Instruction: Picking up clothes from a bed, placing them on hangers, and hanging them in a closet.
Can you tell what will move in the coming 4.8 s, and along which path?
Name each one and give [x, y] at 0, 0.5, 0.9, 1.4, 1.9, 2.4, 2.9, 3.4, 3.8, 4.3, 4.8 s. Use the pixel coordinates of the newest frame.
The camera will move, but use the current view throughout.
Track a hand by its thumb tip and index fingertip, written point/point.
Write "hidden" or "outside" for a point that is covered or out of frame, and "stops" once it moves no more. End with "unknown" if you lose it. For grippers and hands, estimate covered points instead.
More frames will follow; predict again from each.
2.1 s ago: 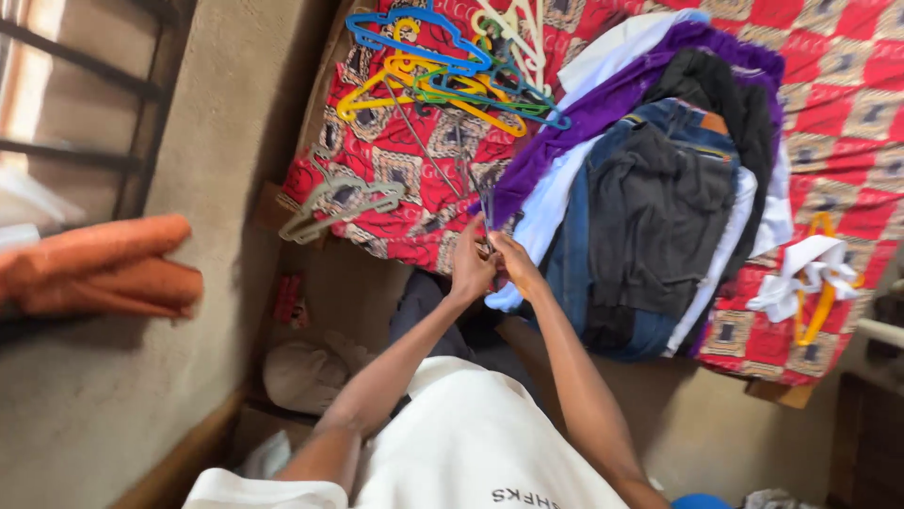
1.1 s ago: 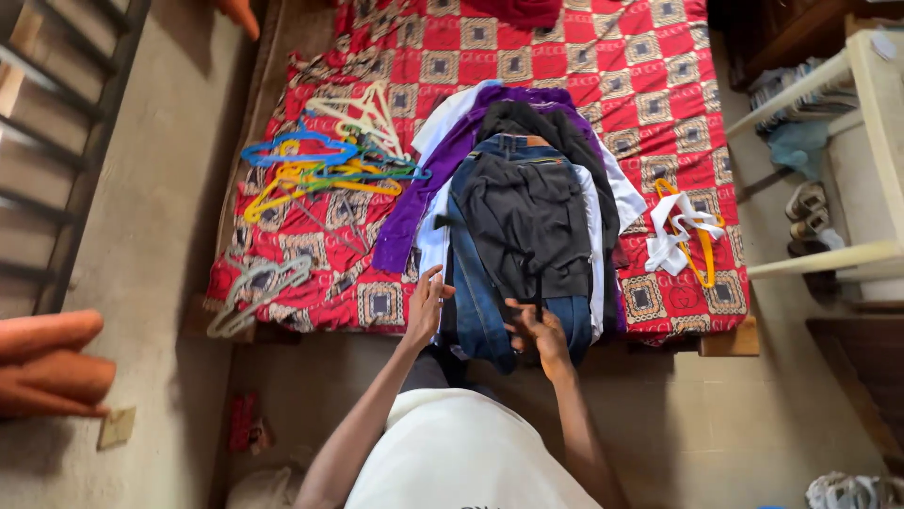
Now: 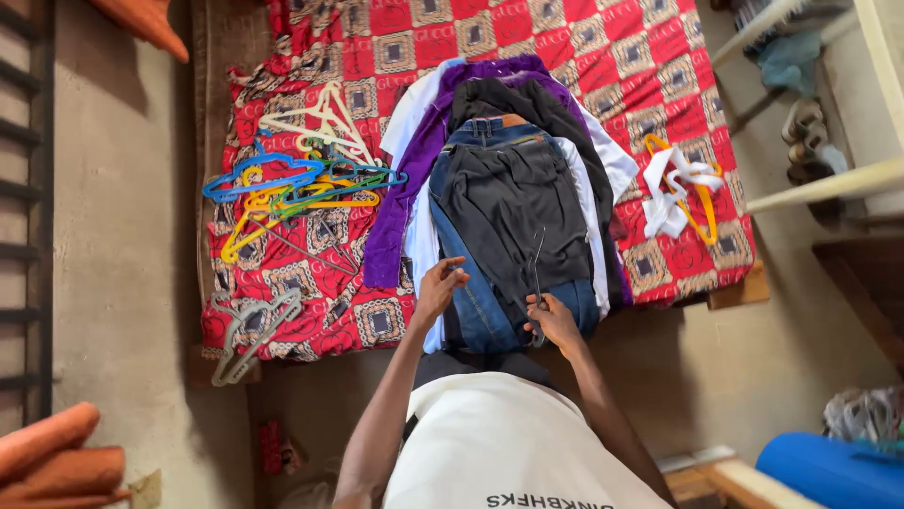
black plastic hanger: [508, 290] [543, 249] [548, 248] [555, 248] [563, 246] [570, 240] [571, 235] [580, 238] [579, 241] [578, 251] [629, 190]
dark grey sleeveless top: [516, 215] [516, 215] [516, 215] [516, 215] [516, 215] [516, 215] [516, 215] [542, 184] [547, 217] [556, 189] [516, 109]
left hand: [461, 270]/[464, 260] [503, 264]/[502, 256] [516, 259]/[513, 254] [516, 259]/[513, 253] [512, 260]/[511, 254] [514, 254]/[513, 248] [513, 236]/[510, 226] [494, 174]/[474, 163] [512, 256]/[496, 252] [521, 156]/[511, 167] [492, 73]/[488, 69]
right hand: [532, 310]/[529, 300] [572, 277]/[564, 270] [572, 270]/[565, 263] [574, 267]/[568, 257] [580, 263]/[574, 252] [585, 259]/[578, 249] [587, 254]/[581, 243] [594, 259]/[586, 247] [594, 266]/[586, 253] [598, 279]/[592, 266] [679, 251]/[675, 239]

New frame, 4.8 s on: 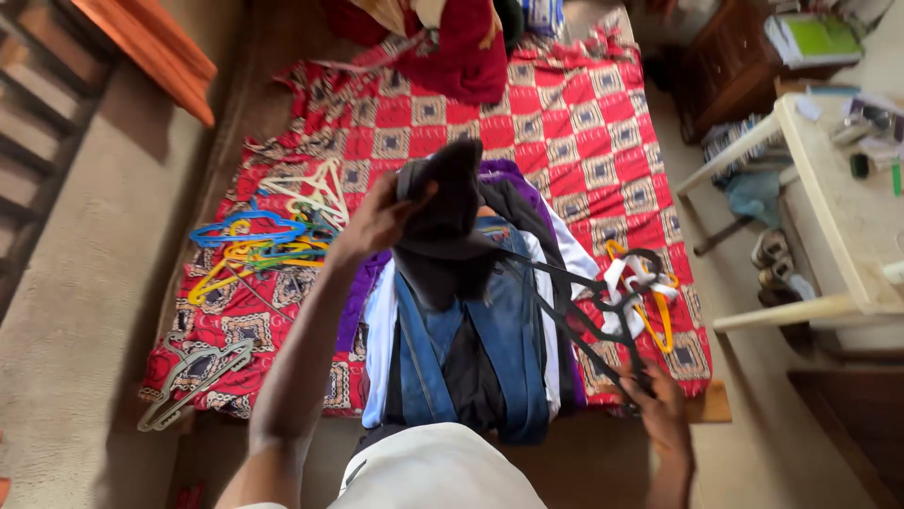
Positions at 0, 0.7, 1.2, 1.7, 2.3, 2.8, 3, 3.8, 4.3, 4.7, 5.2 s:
black plastic hanger: [586, 308] [577, 292] [542, 280] [576, 315] [711, 467] outside outside outside outside outside outside
dark grey sleeveless top: [441, 226] [299, 332] [336, 319] [358, 327] [531, 410] [581, 454] [577, 482] outside outside [542, 503] outside
left hand: [432, 193]/[435, 188] [344, 202]/[334, 208] [367, 221]/[364, 203] [439, 218]/[435, 219] [626, 324]/[623, 312] [677, 366]/[707, 358] [716, 395]/[735, 375] [727, 459]/[757, 443] [754, 471]/[782, 447] [717, 476]/[744, 455] [733, 498]/[768, 481]
right hand: [626, 380]/[625, 366] [639, 370]/[641, 363] [612, 348]/[612, 344] [621, 386]/[623, 385] outside outside outside outside outside outside outside

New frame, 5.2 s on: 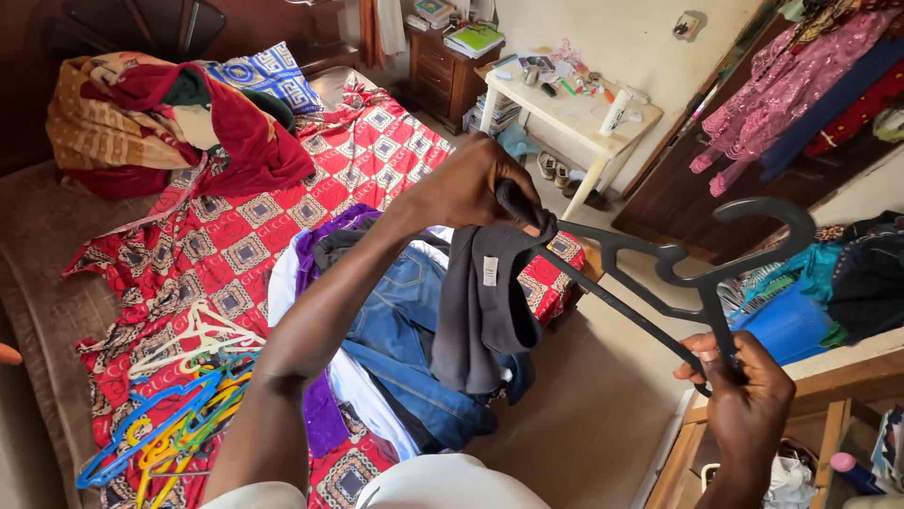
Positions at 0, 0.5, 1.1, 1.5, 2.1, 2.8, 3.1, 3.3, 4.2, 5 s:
black plastic hanger: [638, 280] [632, 274] [580, 276] [597, 259] [628, 268] [641, 247] [662, 206] [683, 185] [614, 182] [583, 197]
dark grey sleeveless top: [484, 294] [492, 293] [482, 281] [474, 275] [517, 281] [502, 278] [498, 263] [510, 261] [558, 271] [565, 284]
left hand: [533, 230]/[535, 208] [543, 236]/[551, 223] [599, 243]/[614, 230] [551, 234]/[565, 182] [609, 243]/[634, 192] [578, 220]/[591, 183] [579, 182]/[569, 149] [583, 165]/[562, 141] [488, 194]/[478, 177] [520, 222]/[504, 200]
right hand: [705, 344]/[701, 345] [711, 349]/[701, 349] [629, 328]/[625, 329] [647, 315]/[646, 321] [661, 331]/[663, 336] [691, 317]/[705, 306] [666, 335]/[663, 318] [551, 296]/[564, 273] [695, 234]/[705, 224] [722, 240]/[715, 238]

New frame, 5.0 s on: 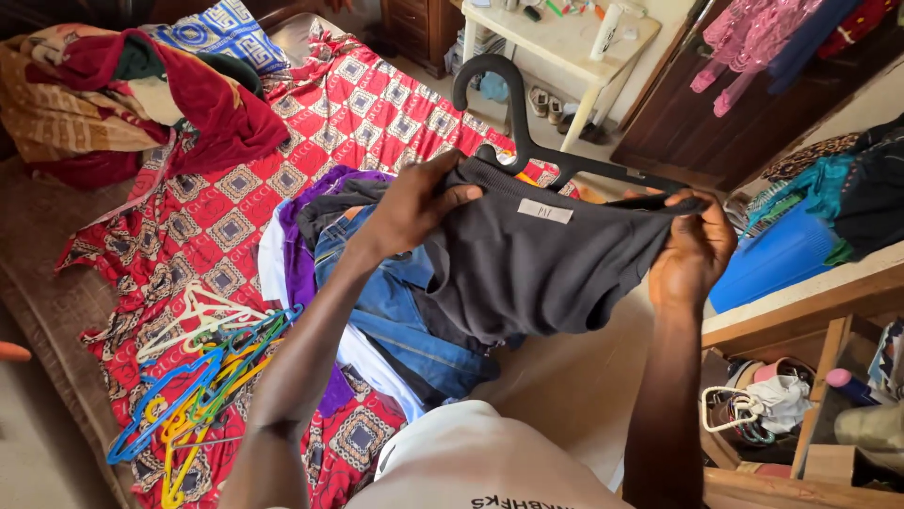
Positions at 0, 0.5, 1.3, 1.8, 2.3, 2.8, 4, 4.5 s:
black plastic hanger: [544, 170] [510, 210] [545, 218] [560, 218] [572, 221] [582, 226] [580, 233] [576, 280]
dark grey sleeveless top: [530, 262] [516, 272] [525, 277] [505, 273] [528, 278] [525, 266] [549, 304] [576, 341]
left hand: [480, 201]/[462, 178] [449, 216]/[437, 218] [481, 220]/[476, 195] [469, 216]/[463, 182] [451, 204]/[450, 196] [422, 181]/[423, 183] [541, 299]/[547, 274] [515, 275]/[521, 244]
right hand: [684, 206]/[678, 203] [654, 208]/[647, 193] [626, 213]/[615, 189] [607, 235]/[613, 234] [634, 243]/[638, 243] [637, 258]/[643, 254] [567, 258]/[576, 256] [613, 303]/[608, 290]

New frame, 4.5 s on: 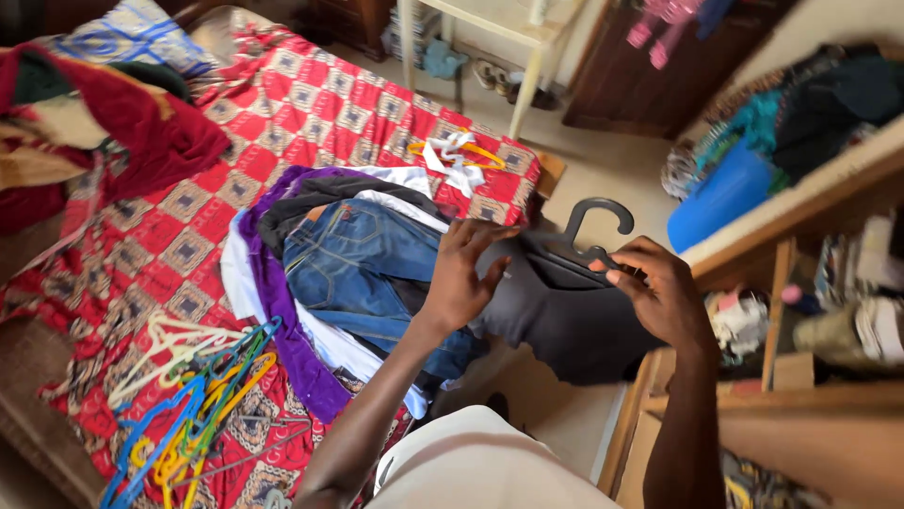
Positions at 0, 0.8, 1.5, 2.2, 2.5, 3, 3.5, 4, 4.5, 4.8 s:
black plastic hanger: [568, 257] [673, 334] outside outside outside outside hidden hidden hidden hidden
dark grey sleeveless top: [572, 318] [564, 410] outside outside outside outside outside hidden hidden hidden
left hand: [511, 262]/[516, 231] [635, 359]/[630, 360] outside outside outside unknown
right hand: [606, 278]/[600, 265] [633, 381]/[631, 370] outside outside outside outside unknown

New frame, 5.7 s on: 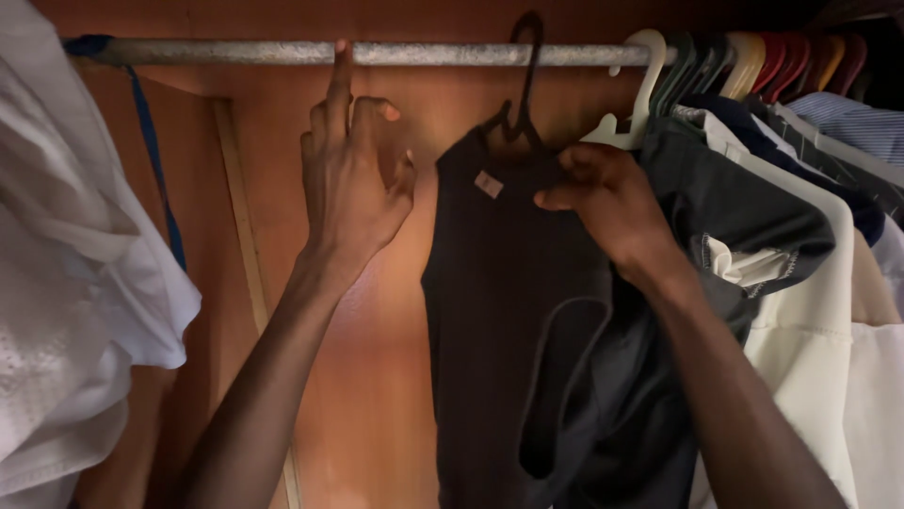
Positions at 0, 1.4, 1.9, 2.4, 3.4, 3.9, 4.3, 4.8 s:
black plastic hanger: [523, 153] [662, 160] [662, 160] hidden hidden hidden hidden hidden
dark grey sleeveless top: [511, 325] [562, 369] [605, 344] [605, 344] hidden hidden hidden hidden
left hand: [396, 160]/[386, 123] [626, 224]/[586, 163] [573, 473]/[566, 407] outside unknown
right hand: [543, 201]/[549, 181] [646, 317]/[669, 227] outside/[581, 457] outside unknown

